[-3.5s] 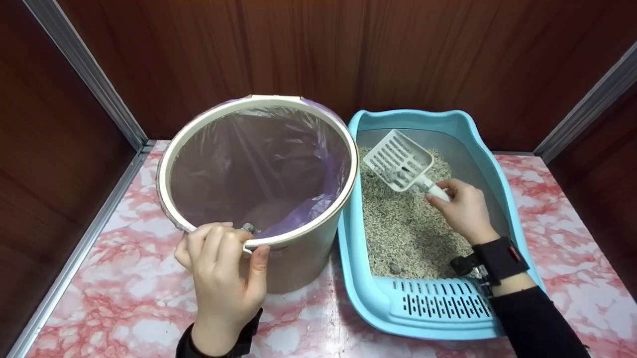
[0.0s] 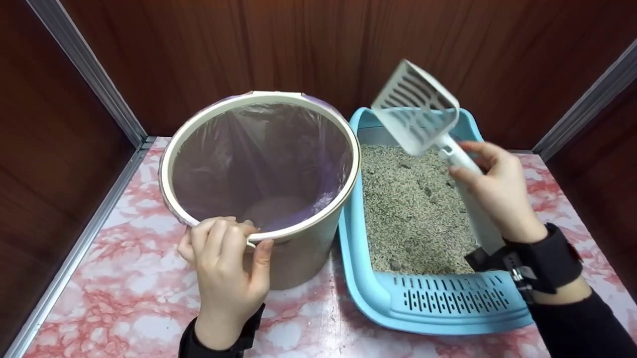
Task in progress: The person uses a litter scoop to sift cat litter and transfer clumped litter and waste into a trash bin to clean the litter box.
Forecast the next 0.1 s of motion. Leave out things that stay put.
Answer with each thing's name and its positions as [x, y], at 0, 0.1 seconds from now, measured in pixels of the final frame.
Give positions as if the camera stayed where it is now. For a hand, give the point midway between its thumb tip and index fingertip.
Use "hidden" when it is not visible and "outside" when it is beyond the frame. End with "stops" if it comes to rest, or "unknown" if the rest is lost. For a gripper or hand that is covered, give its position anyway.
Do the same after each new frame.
white slotted litter scoop: [422, 114] [426, 134]
right hand: [457, 153] [460, 169]

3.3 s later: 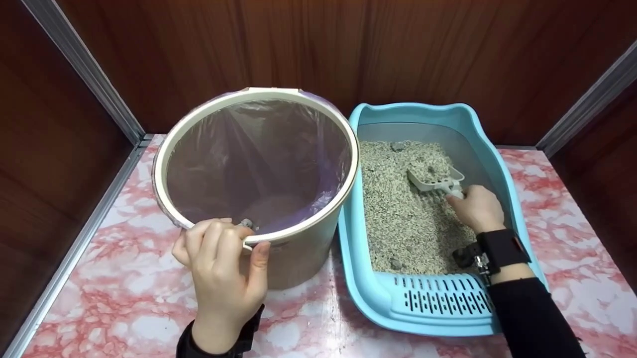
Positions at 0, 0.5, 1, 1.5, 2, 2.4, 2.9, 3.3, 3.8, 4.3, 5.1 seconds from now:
white slotted litter scoop: [436, 178] [436, 163] [428, 161] [426, 163] [427, 160] [425, 158] [422, 156] [417, 160] [420, 158] [422, 156] [422, 150]
right hand: [458, 198] [455, 189] [451, 191] [447, 191] [449, 186] [446, 188] [446, 189] [444, 188] [443, 188] [447, 190] [445, 185]

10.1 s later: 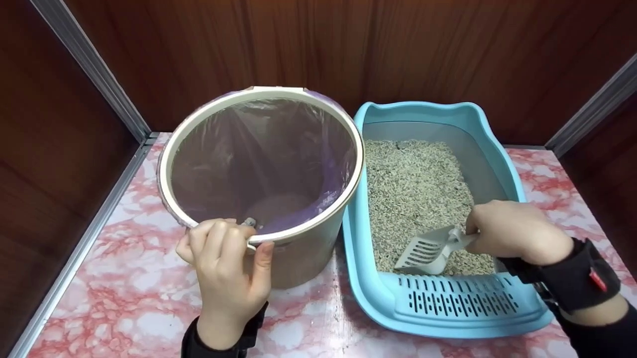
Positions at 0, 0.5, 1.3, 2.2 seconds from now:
white slotted litter scoop: [432, 250] [398, 243] [386, 205] [398, 180]
right hand: [478, 246] [437, 245] [409, 210] [429, 193]

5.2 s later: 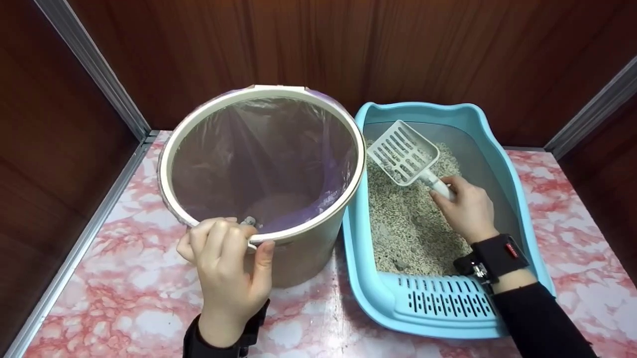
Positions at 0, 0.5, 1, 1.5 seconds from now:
white slotted litter scoop: [407, 157] [412, 154] [408, 159] [418, 139]

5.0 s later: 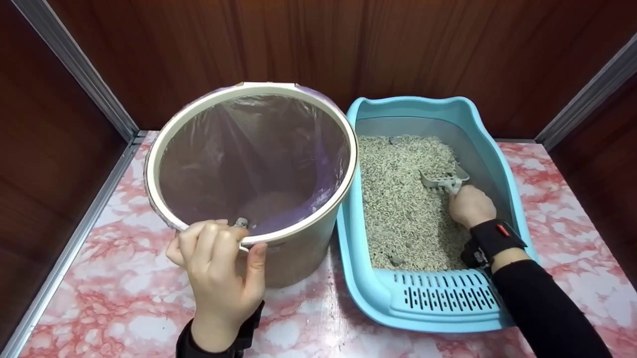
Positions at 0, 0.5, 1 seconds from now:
white slotted litter scoop: [444, 180] [446, 166] hidden

